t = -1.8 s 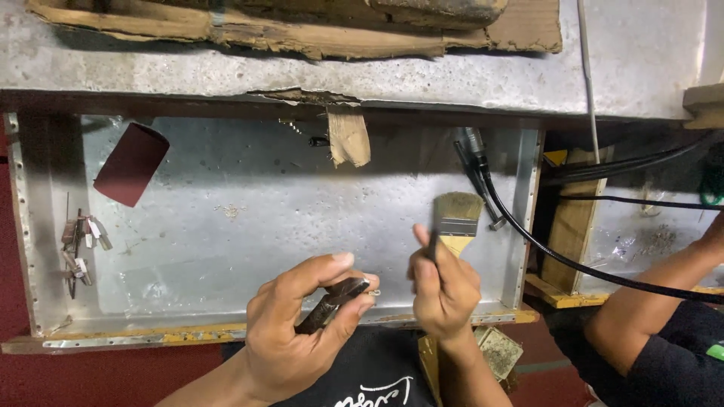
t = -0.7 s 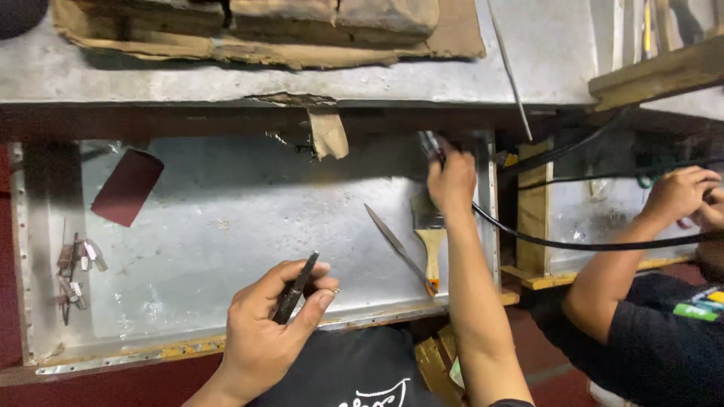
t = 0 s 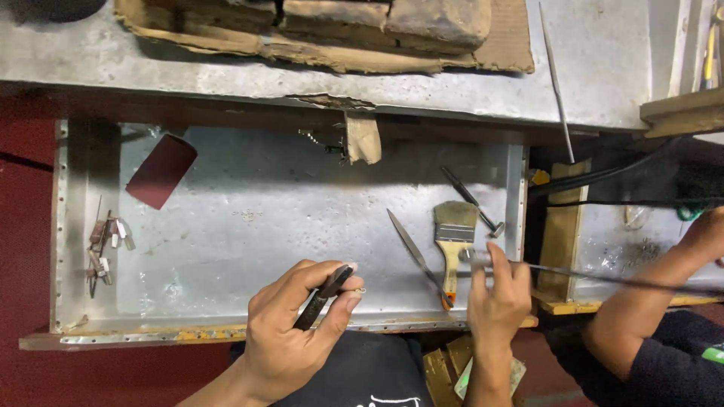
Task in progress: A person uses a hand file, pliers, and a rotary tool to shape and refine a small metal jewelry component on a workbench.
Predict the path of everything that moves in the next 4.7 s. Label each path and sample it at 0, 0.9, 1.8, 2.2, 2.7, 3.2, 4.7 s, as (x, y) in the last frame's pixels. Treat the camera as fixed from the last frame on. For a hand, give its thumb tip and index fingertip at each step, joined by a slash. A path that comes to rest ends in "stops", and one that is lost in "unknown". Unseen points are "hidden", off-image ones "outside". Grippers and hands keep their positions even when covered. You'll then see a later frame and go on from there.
dark pliers: (324, 296) (328, 264) (360, 246) (357, 239) (330, 164) (330, 163) (344, 164)
silver rotary tool handpiece: (486, 260) (470, 248) (461, 209) (453, 200) (428, 179) (416, 170) (415, 176)
small metal jewelry component: (361, 291) (369, 260) (394, 225) (386, 216) (348, 138) (349, 140) (356, 149)
left hand: (354, 294)/(348, 268) (362, 267)/(351, 237) (345, 258)/(375, 214) (359, 256)/(373, 209) (337, 176)/(339, 135) (331, 171)/(338, 137) (341, 170)/(353, 140)
right hand: (484, 262)/(491, 245) (410, 257)/(426, 244) (403, 227)/(427, 210) (405, 223)/(419, 199) (399, 189)/(410, 170) (375, 185)/(399, 171) (377, 187)/(396, 178)

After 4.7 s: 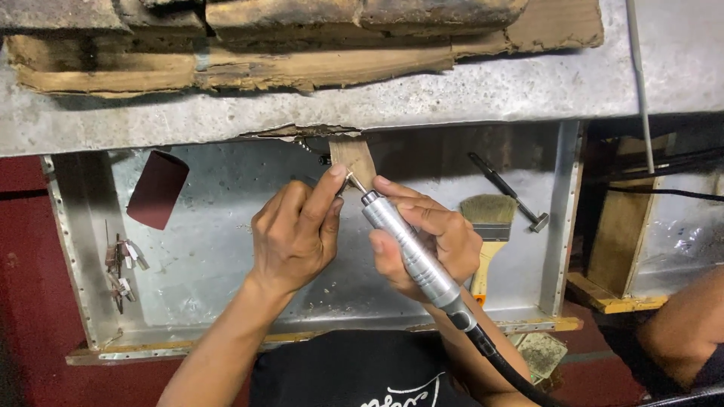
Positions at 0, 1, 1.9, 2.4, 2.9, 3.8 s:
dark pliers: (335, 194) (336, 195) (336, 195) (339, 245) (365, 282) (359, 285)
silver rotary tool handpiece: (409, 249) (406, 248) (406, 249) (468, 250) (472, 275) (464, 269)
small metal jewelry component: (348, 174) (349, 176) (350, 176) (371, 211) (398, 254) (397, 248)
left hand: (334, 199)/(342, 165) (333, 199)/(341, 166) (334, 199)/(342, 165) (351, 259)/(357, 197) (360, 303)/(385, 245) (356, 310)/(384, 244)
right hand: (372, 233)/(398, 215) (367, 232)/(396, 212) (366, 230)/(395, 211) (428, 240)/(446, 212) (413, 257)/(450, 246) (410, 251)/(442, 236)

